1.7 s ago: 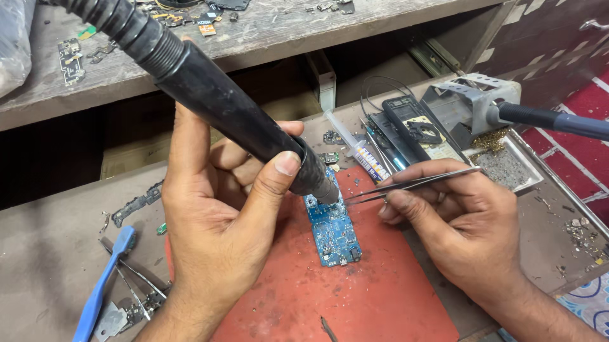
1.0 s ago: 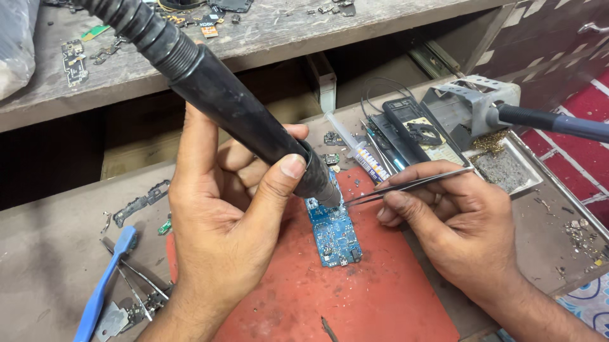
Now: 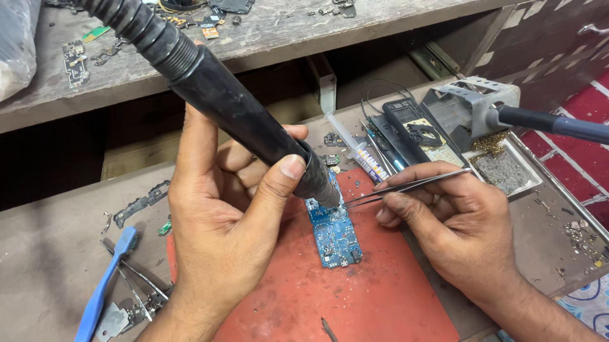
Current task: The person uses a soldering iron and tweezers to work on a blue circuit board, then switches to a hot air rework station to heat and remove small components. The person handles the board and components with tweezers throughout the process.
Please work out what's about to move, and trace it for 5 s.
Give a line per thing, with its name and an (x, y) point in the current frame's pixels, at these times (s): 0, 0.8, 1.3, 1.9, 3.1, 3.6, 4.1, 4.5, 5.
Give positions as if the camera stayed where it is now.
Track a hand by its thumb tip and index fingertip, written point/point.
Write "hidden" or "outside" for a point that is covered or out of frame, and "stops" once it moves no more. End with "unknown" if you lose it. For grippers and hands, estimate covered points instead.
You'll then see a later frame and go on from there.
left hand: (292, 161)/(210, 69) (291, 163)/(207, 72) (292, 158)/(204, 68) (288, 154)/(205, 63) stops
right hand: (394, 198)/(393, 183) (411, 187)/(412, 171) (415, 183)/(419, 168) (396, 200)/(396, 181) (392, 201)/(388, 185) (412, 182)/(414, 167) (412, 184)/(417, 168) (407, 195)/(408, 173) (391, 199)/(389, 184)

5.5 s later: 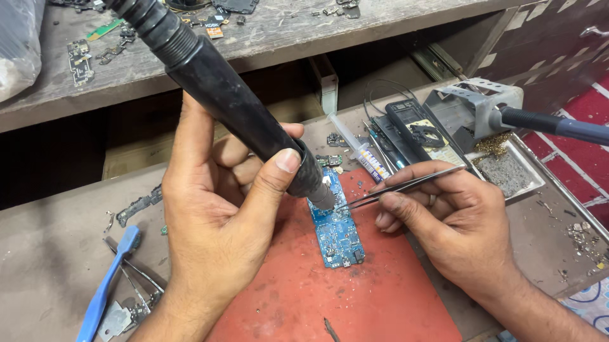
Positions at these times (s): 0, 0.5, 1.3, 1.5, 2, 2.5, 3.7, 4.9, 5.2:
left hand: (287, 155)/(208, 64) (289, 153)/(207, 59) (285, 153)/(203, 61) (284, 154)/(204, 64) (286, 151)/(205, 57) (286, 152)/(206, 62) (287, 148)/(199, 60) (277, 148)/(200, 57) (277, 144)/(203, 58)
right hand: (392, 200)/(389, 182) (392, 199)/(388, 184) (393, 197)/(390, 182) (405, 189)/(405, 174) (419, 180)/(425, 166) (420, 179)/(426, 164) (401, 196)/(402, 174) (412, 190)/(415, 171) (413, 191)/(416, 172)

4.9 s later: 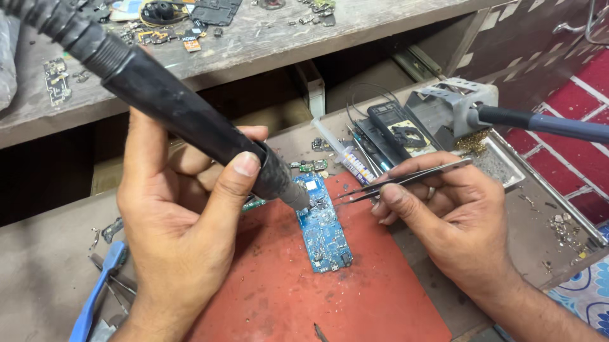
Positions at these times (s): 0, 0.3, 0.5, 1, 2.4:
left hand: (249, 157)/(167, 71) (249, 153)/(170, 71) (245, 157)/(159, 71) (247, 154)/(144, 68) (251, 171)/(167, 93)
right hand: (391, 192)/(394, 173) (392, 193)/(394, 174) (393, 194)/(396, 173) (414, 179)/(414, 164) (393, 207)/(391, 191)

